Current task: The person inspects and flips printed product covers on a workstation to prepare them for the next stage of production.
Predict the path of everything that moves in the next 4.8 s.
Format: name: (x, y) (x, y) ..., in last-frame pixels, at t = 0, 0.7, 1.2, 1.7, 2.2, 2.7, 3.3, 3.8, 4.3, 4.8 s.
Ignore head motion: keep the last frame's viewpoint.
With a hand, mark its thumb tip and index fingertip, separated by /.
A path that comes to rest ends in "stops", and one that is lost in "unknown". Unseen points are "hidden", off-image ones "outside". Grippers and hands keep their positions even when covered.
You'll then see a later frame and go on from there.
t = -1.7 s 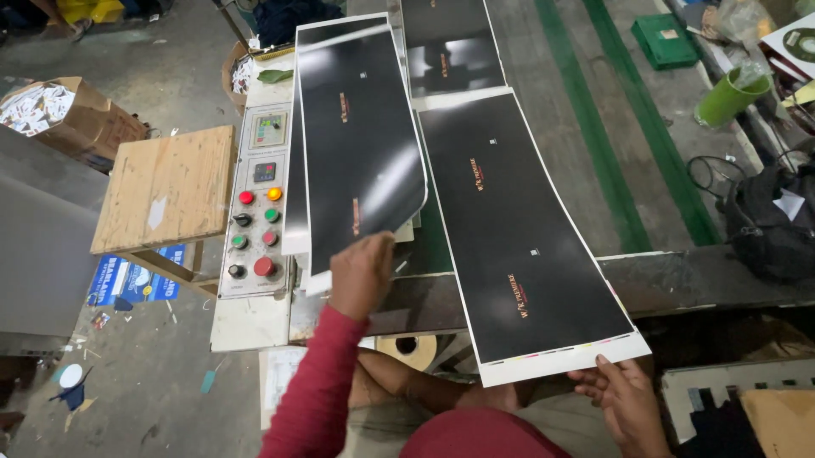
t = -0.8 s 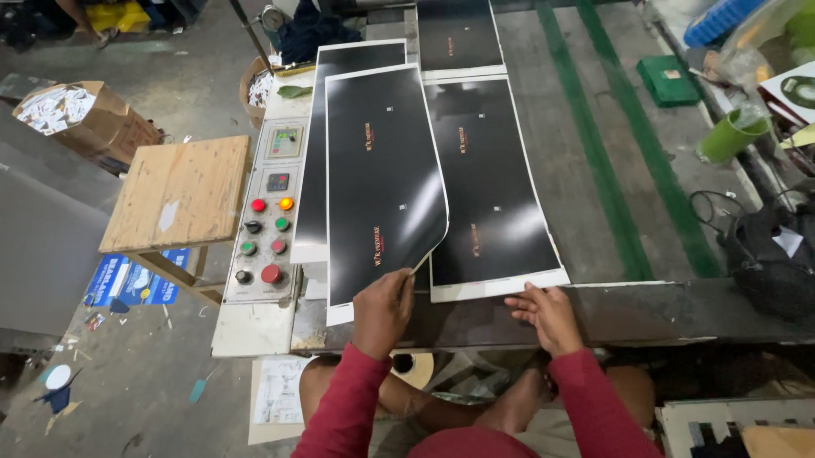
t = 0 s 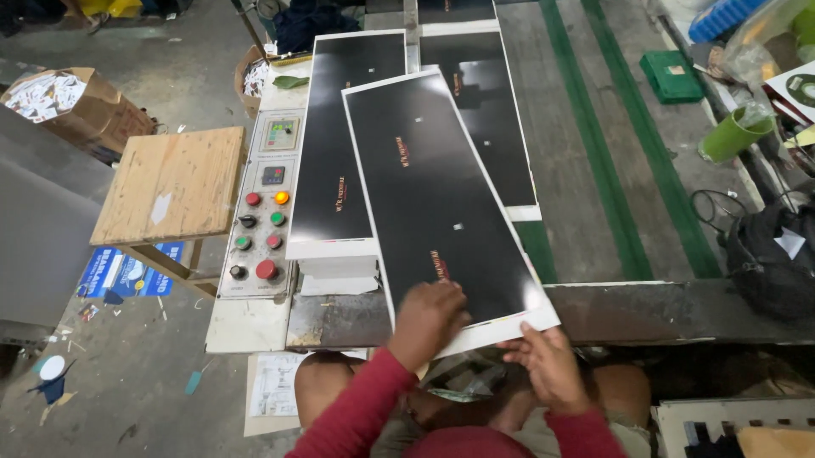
black printed cover sheet: (439, 204) (525, 245) (524, 244) (499, 225) (485, 181) (464, 66) stops
black printed cover sheet: (334, 140) (359, 135) (351, 119) (376, 169) (367, 184) (434, 206) (502, 240) (520, 249) (522, 243) (505, 223)
black printed cover sheet: hidden hidden (351, 50) (351, 50) (351, 50) (351, 50) (351, 50) (356, 124) (377, 153) (385, 170)
left hand: (462, 318)/(462, 299) (381, 252)/(374, 232) (350, 187)/(349, 187) (413, 272)/(409, 268) (423, 284)/(419, 278) (497, 352)/(498, 330) (382, 259)/(368, 222) (363, 214)/(362, 214) (395, 249)/(395, 248) (401, 268)/(398, 265)
right hand: (524, 327)/(515, 321) (618, 375)/(609, 371) (610, 376)/(601, 374) (561, 351)/(554, 346) (541, 291)/(533, 289) (513, 329)/(496, 325) (606, 366)/(598, 360) (610, 380)/(603, 378) (602, 374)/(595, 373) (552, 342)/(543, 341)

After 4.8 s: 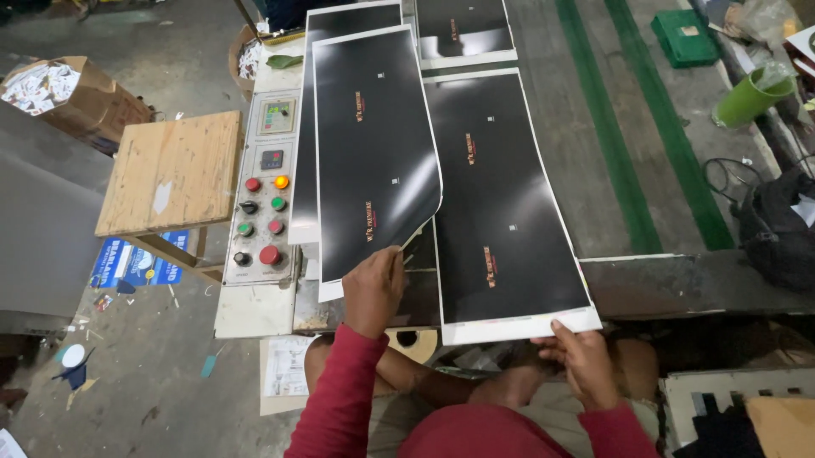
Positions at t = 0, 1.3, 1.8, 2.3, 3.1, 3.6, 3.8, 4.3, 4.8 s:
black printed cover sheet: (502, 204) (436, 23) (436, 23) (436, 23) (436, 23) (436, 23) (436, 23) (436, 23) hidden
black printed cover sheet: (376, 153) (464, 196) (513, 233) (521, 234) (495, 193) (474, 137) stops
black printed cover sheet: (346, 22) (346, 22) (344, 121) (356, 103) (357, 119) (356, 138) (389, 174) (450, 196) (514, 231)
black printed cover sheet: hidden hidden hidden (391, 203) (391, 203) (391, 203) (391, 203) (391, 203) (353, 115)
left hand: (400, 254)/(397, 250) (406, 249)/(412, 236) (382, 243)/(370, 217) (357, 176)/(351, 179) (370, 213)/(367, 216) (395, 237)/(394, 227) (466, 285)/(461, 275) (417, 261)/(414, 248) (377, 236)/(372, 216)
right hand: (556, 323)/(547, 321) (560, 309)/(552, 304) (617, 358)/(610, 351) (605, 365)/(597, 361) (540, 311)/(533, 310) (525, 301)/(517, 287) (487, 316)/(478, 301) (539, 309)/(531, 303) (612, 348)/(602, 346)

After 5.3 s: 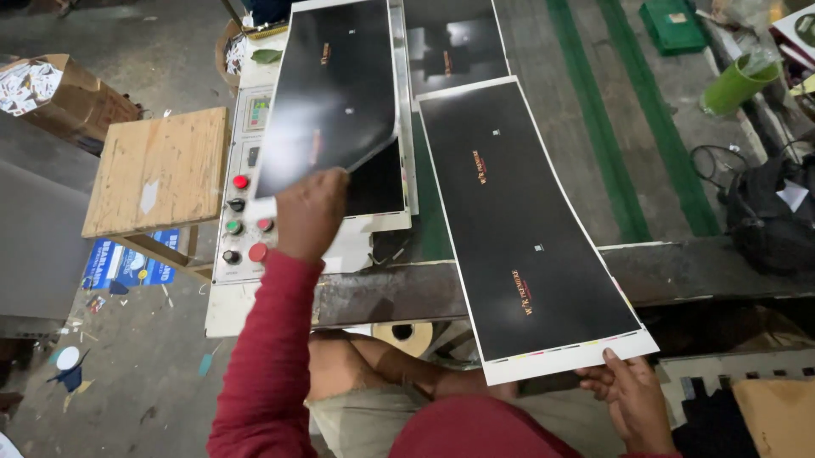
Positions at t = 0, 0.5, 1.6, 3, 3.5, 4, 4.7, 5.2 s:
black printed cover sheet: (522, 226) (505, 212) (454, 36) (454, 36) (454, 36) (454, 36) (454, 36) hidden
black printed cover sheet: (334, 99) (360, 150) (382, 187) (520, 222) (503, 210) (477, 168) (450, 26) (450, 26)
black printed cover sheet: (376, 188) (376, 188) (376, 188) (343, 101) (359, 141) (356, 160) (406, 187) (485, 203)
left hand: (340, 177)/(339, 179) (400, 255)/(399, 253) (474, 305)/(468, 297) (349, 178)/(343, 184) (396, 243)/(392, 243) (406, 255)/(403, 252) (488, 320)/(486, 302) (392, 237)/(379, 200)
right hand: (611, 352)/(602, 348) (577, 337)/(567, 334) (492, 307)/(481, 293) (603, 358)/(591, 353) (567, 345)/(560, 339) (530, 275)/(523, 275) (501, 302)/(486, 301) (583, 323)/(572, 319)

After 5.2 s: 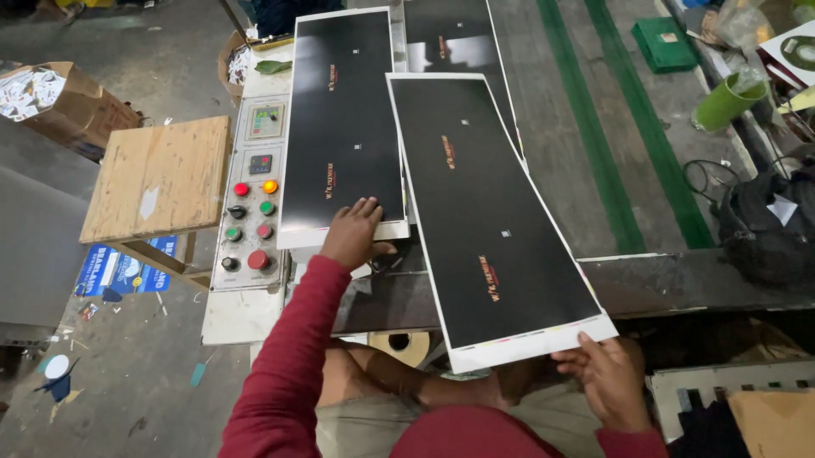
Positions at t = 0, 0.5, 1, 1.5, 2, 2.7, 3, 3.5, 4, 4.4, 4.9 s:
black printed cover sheet: (486, 214) (516, 228) (513, 226) (486, 203) (458, 63) stops
black printed cover sheet: (344, 121) (352, 111) (367, 150) (361, 165) (369, 179) (461, 210) (504, 231) (515, 240) (512, 236) (492, 215) (456, 51)
black printed cover sheet: hidden (293, 190) (293, 190) (293, 190) (293, 190) (293, 190) (293, 190) (346, 114) (346, 121) stops
left hand: (393, 245)/(380, 208) (367, 198)/(362, 198) (395, 251)/(393, 249) (408, 262)/(405, 259) (432, 279)/(429, 271) (404, 244)/(403, 234) (384, 247)/(376, 209) (355, 185)/(350, 189) (381, 238)/(370, 229) (376, 239)/(373, 228) (348, 203)/(350, 199)
right hand: (582, 333)/(571, 329) (605, 362)/(592, 361) (593, 362)/(581, 360) (549, 322)/(539, 321) (532, 308)/(527, 295) (564, 323)/(556, 323) (601, 350)/(594, 349) (605, 364)/(598, 365) (597, 365)/(587, 368) (556, 339)/(546, 340) (548, 286)/(538, 285)

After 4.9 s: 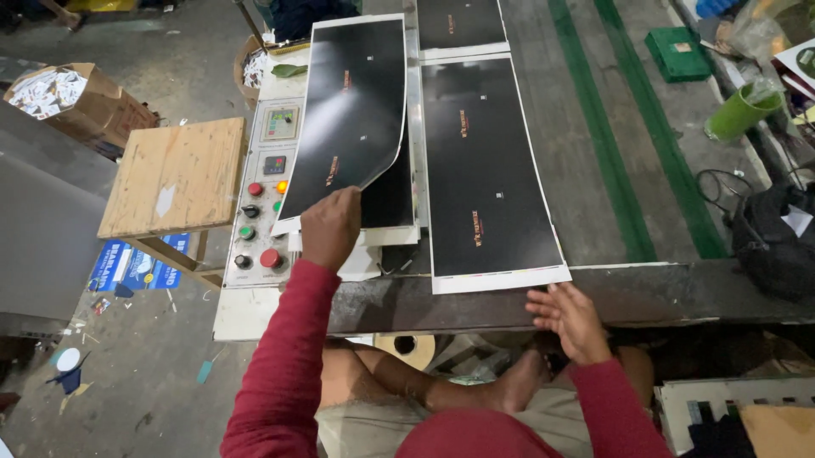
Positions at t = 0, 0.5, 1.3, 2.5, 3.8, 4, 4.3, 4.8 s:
black printed cover sheet: (350, 117) (407, 183) (515, 217) (498, 204) (444, 48) stops
black printed cover sheet: (388, 204) (388, 204) (388, 204) (366, 141) (473, 204) (500, 228) (522, 239) (521, 230)
black printed cover sheet: hidden hidden hidden (339, 124) (339, 124) (339, 124) (347, 123) (356, 122)
left hand: (355, 199)/(357, 195) (486, 313)/(477, 298) (372, 254)/(364, 230) (372, 246)/(370, 245) (390, 233)/(387, 224) (382, 244)/(371, 205) (380, 234)/(371, 221) (364, 205)/(363, 205)
right hand: (553, 285)/(543, 284) (486, 303)/(471, 304) (610, 348)/(601, 341) (553, 341)/(547, 338) (557, 324)/(551, 314) (592, 348)/(586, 341) (610, 368)/(602, 366) (592, 366)/(584, 361)

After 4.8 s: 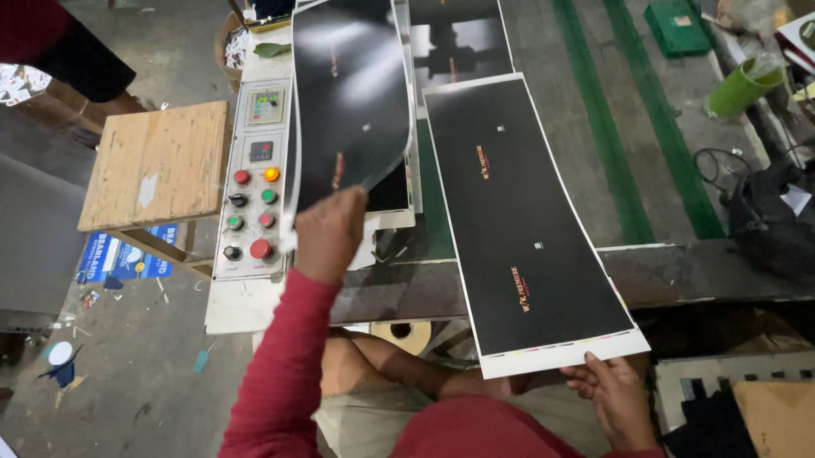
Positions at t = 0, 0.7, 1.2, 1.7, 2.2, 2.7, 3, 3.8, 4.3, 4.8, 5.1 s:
black printed cover sheet: (522, 223) (498, 208) (478, 164) (474, 31) stops
black printed cover sheet: (350, 112) (361, 160) (355, 170) (400, 191) (470, 196) (521, 225) (528, 221) (496, 197) (475, 90) stops
black printed cover sheet: (390, 191) (390, 191) (390, 191) (390, 191) (390, 191) (343, 107) (351, 95) (345, 110) (341, 110) (388, 140) (410, 182)
left hand: (360, 198)/(359, 197) (394, 259)/(392, 256) (399, 263)/(397, 259) (478, 316)/(473, 298) (388, 227)/(381, 204) (367, 220)/(361, 205) (347, 169)/(343, 173) (371, 232)/(362, 211) (353, 202)/(353, 197) (451, 266)/(452, 251) (473, 320)/(469, 292)
right hand: (590, 355)/(582, 350) (544, 336)/(540, 337) (523, 271)/(516, 272) (481, 308)/(467, 313) (558, 313)/(550, 315) (602, 351)/(594, 355) (602, 351)/(591, 354) (543, 320)/(533, 320) (546, 277)/(534, 275) (478, 301)/(471, 283) (488, 299)/(476, 298)

